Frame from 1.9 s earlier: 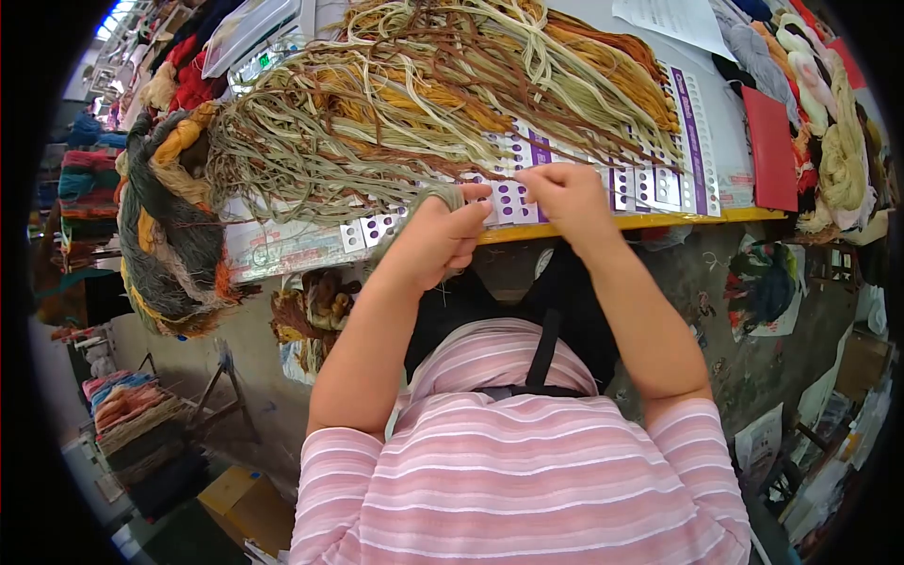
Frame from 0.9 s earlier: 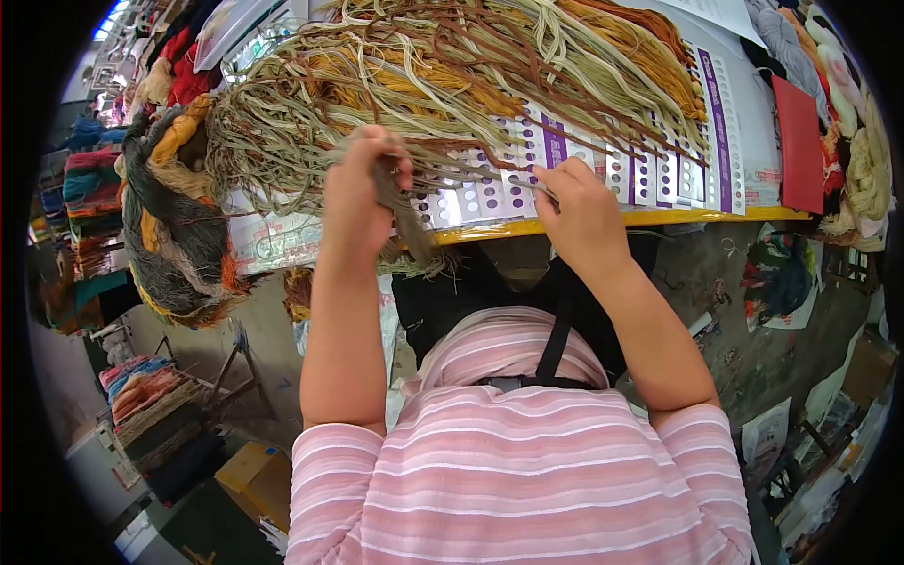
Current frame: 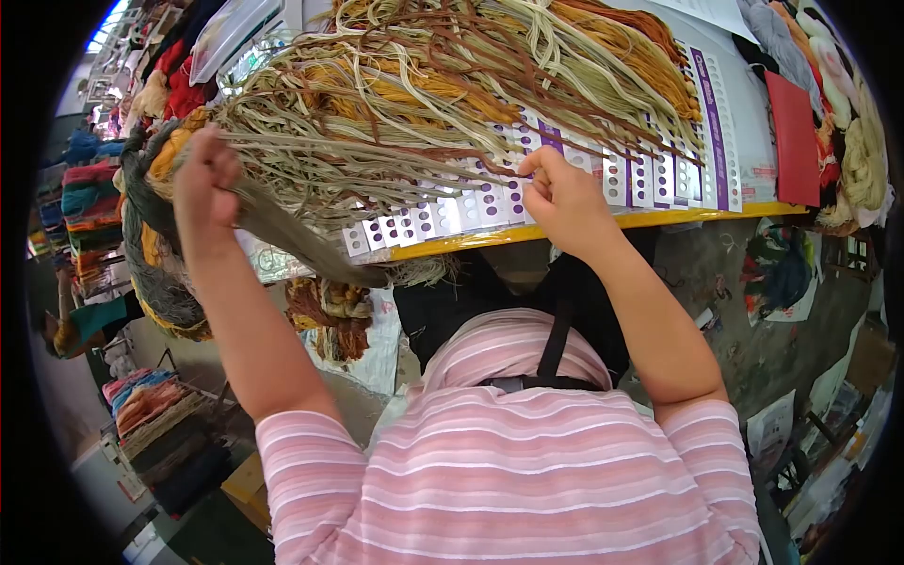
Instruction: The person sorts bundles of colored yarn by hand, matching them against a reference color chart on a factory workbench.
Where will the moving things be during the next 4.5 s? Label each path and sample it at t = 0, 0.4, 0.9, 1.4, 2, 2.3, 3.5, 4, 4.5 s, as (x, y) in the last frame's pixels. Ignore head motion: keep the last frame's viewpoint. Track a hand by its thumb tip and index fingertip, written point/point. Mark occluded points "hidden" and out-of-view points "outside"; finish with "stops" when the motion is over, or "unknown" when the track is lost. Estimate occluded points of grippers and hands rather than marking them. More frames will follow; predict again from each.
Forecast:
sage green thread bundle: (268, 219) (348, 223) (399, 268) (400, 272) (357, 238) (337, 251) (457, 189) (477, 168) (415, 203)
left hand: (217, 127)/(211, 141) (315, 149)/(370, 116) (381, 215)/(473, 182) (378, 218)/(468, 189) (415, 275)/(434, 190) (372, 312)/(440, 240) (516, 200)/(522, 197) (533, 188)/(528, 187) (401, 145)/(405, 152)
right hand: (529, 193)/(530, 175) (491, 211)/(492, 192) (450, 265)/(438, 262) (430, 276)/(433, 268) (439, 273)/(435, 268) (473, 297)/(468, 291) (546, 186)/(548, 180) (556, 201)/(556, 192) (564, 207)/(564, 205)

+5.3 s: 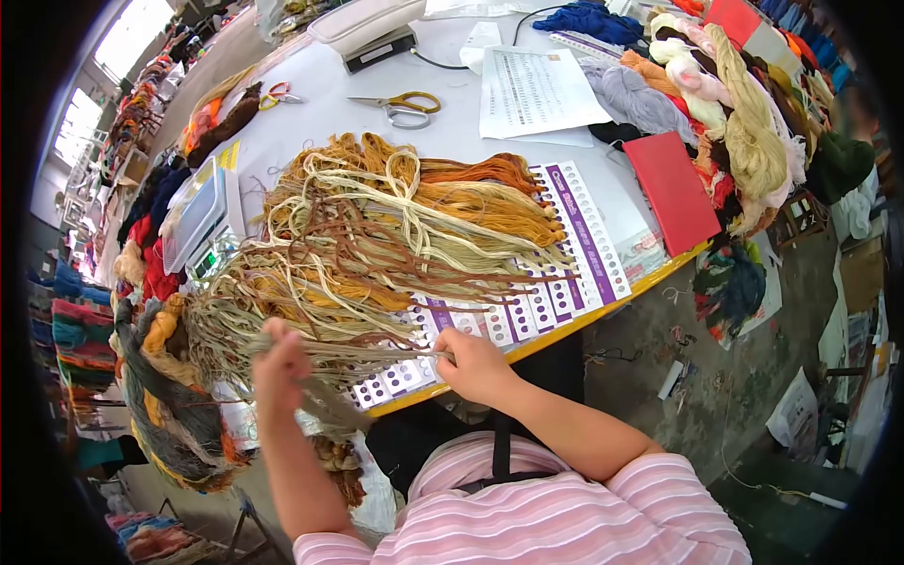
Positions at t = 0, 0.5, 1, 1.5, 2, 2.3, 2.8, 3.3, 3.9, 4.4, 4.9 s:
sage green thread bundle: (319, 393) (276, 403) (391, 428) (369, 419) (365, 424) (365, 422) (366, 422) (390, 415) (340, 432) (399, 358) (409, 357)
left hand: (297, 335)/(283, 341) (235, 335)/(232, 306) (386, 409)/(426, 385) (388, 440)/(383, 387) (392, 444)/(380, 397) (387, 440)/(378, 393) (392, 448)/(379, 393) (409, 450)/(414, 387) (192, 437)/(196, 443) (432, 355)/(450, 335) (491, 318)/(491, 322)
right hand: (442, 358)/(444, 349) (426, 377)/(429, 362) (420, 421)/(421, 425) (412, 433)/(409, 433) (411, 443)/(411, 443) (412, 442)/(409, 440) (412, 447)/(412, 443) (437, 457)/(435, 456) (733, 328)/(732, 333) (621, 284)/(610, 282) (506, 316)/(510, 314)

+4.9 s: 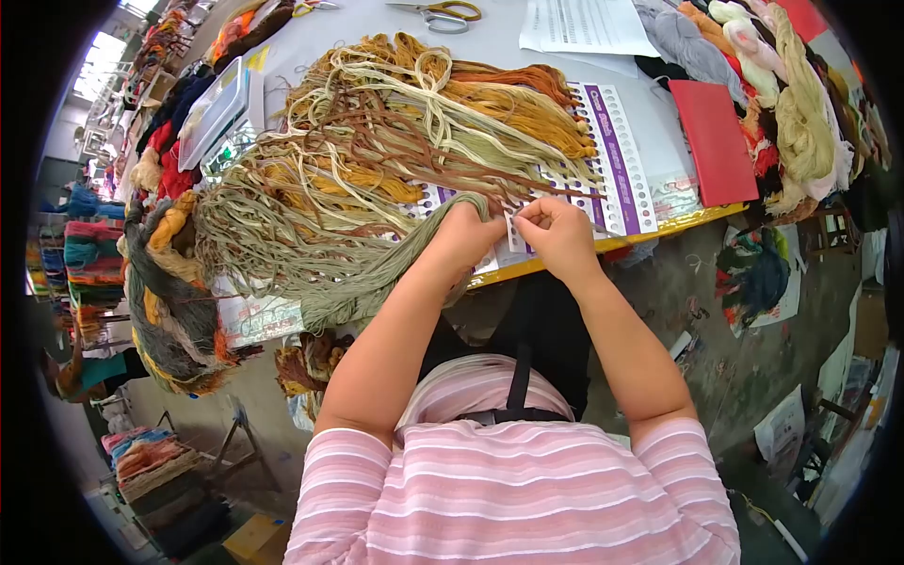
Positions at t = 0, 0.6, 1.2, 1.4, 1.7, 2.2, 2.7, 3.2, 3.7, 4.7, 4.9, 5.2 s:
sage green thread bundle: (410, 251) (411, 244) (412, 218) (294, 245) (323, 233) (440, 262) (438, 272) (409, 249) (403, 245) (359, 278) (339, 254) (365, 203)
left hand: (504, 223)/(504, 227) (398, 182)/(403, 190) (427, 185)/(415, 189) (258, 144)/(253, 150) (319, 152)/(324, 134) (459, 234)/(505, 223) (445, 228)/(491, 219) (431, 247)/(462, 239) (431, 243)/(460, 236) (284, 268)/(307, 278) (192, 252)/(200, 229) (243, 191)/(270, 162)
right hand: (521, 222)/(526, 221) (527, 233)/(529, 227) (525, 226)/(526, 203) (526, 226)/(528, 206) (504, 228)/(507, 217) (468, 279)/(460, 274) (467, 280)/(466, 274) (474, 274)/(465, 271) (471, 284)/(460, 285) (695, 248)/(682, 247) (812, 286)/(810, 270) (817, 257)/(815, 236)

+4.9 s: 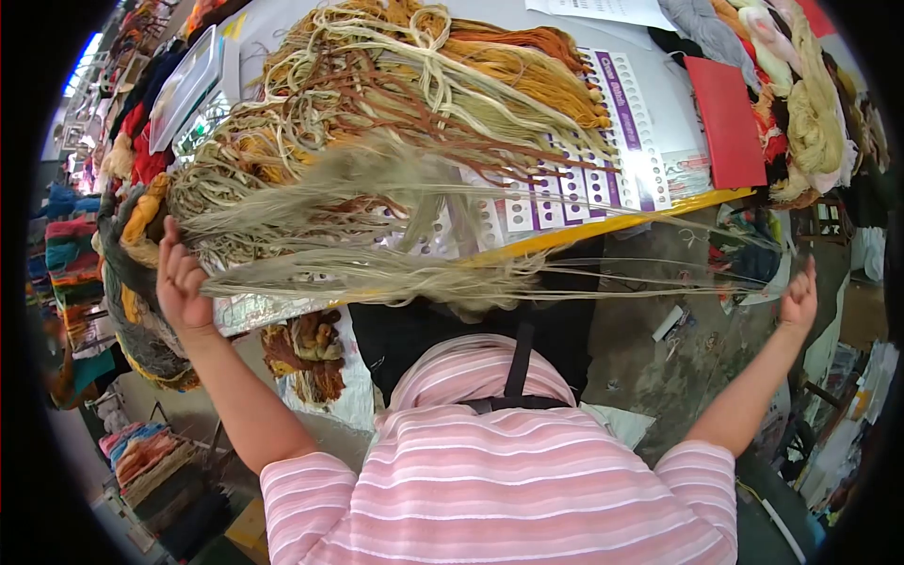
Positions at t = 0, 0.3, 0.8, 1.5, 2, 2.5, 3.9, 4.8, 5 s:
sage green thread bundle: (325, 233) (356, 176) (427, 161) (450, 177) (453, 155) (350, 165) (451, 217) (440, 171) (440, 165)
left hand: (162, 245)/(169, 218) (210, 171)/(242, 134) (536, 194)/(539, 193) (450, 141)/(451, 145) (545, 181)/(534, 177) (298, 58)/(295, 62) (453, 175)/(522, 173) (475, 170)/(506, 157) (468, 199)/(509, 178)
right hand: (813, 277)/(811, 261) (824, 253)/(822, 231) (559, 190)/(560, 188) (569, 204)/(568, 196) (571, 190)/(569, 179) (562, 192)/(565, 180) (504, 229)/(498, 225) (507, 232)/(503, 231) (528, 236)/(518, 241)

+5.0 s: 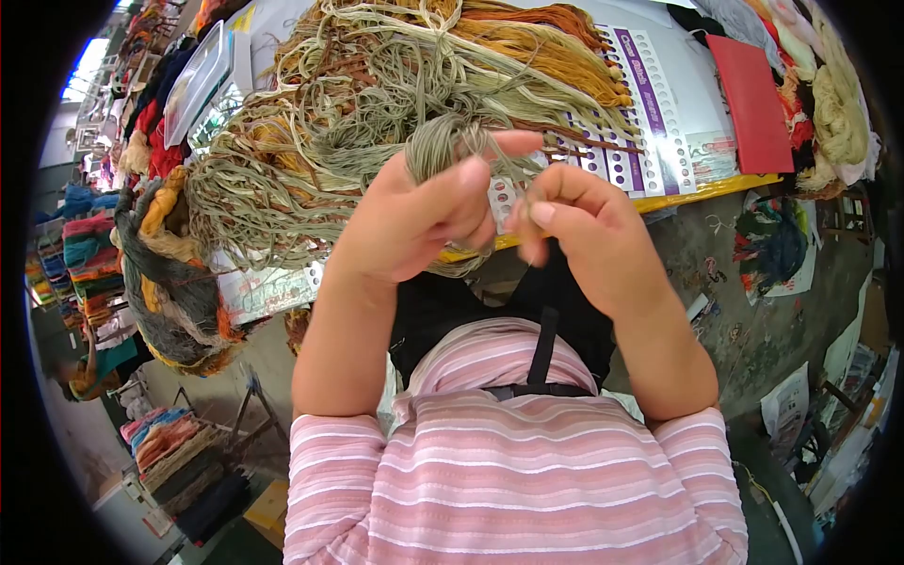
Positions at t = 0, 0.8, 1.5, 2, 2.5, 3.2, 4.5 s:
sage green thread bundle: (444, 145) (253, 173) (417, 99) (468, 105) (488, 116) (485, 136) (529, 172)
left hand: (472, 180)/(520, 157) (145, 92)/(150, 83) (465, 102)/(448, 101) (577, 161)/(581, 170) (588, 169)/(587, 174) (488, 104)/(496, 102) (548, 126)/(601, 136)
right hand: (540, 219)/(530, 225) (868, 278)/(865, 260) (602, 148)/(601, 152) (610, 159)/(611, 163) (611, 171)/(612, 165) (614, 171)/(620, 170) (567, 187)/(557, 175)

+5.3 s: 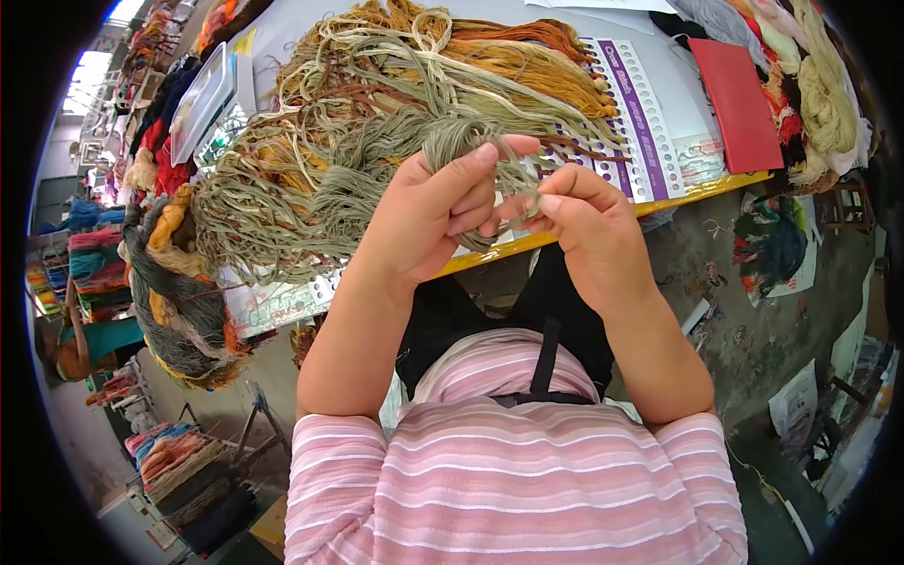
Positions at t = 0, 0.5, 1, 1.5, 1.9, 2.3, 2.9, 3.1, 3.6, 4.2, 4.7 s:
sage green thread bundle: (455, 144) (460, 159) (466, 160) (469, 156) (456, 186) (338, 132) (478, 128) (490, 119) (485, 122) (495, 111) (389, 133)
left hand: (486, 151)/(524, 142) (511, 190)/(523, 137) (517, 188)/(525, 140) (528, 186)/(528, 135) (412, 214)/(450, 197) (204, 120)/(206, 125) (601, 175)/(600, 174) (605, 167)/(605, 168) (581, 148)/(576, 143) (611, 160)/(608, 151) (327, 36)/(316, 45)
right hand: (545, 201)/(536, 200) (540, 214)/(530, 213) (535, 219)/(526, 215) (552, 219)/(546, 213) (645, 239)/(633, 241) (853, 266)/(850, 269) (626, 164)/(623, 168) (620, 164)/(618, 164) (628, 180)/(624, 167) (631, 162)/(632, 155) (625, 169)/(626, 157)

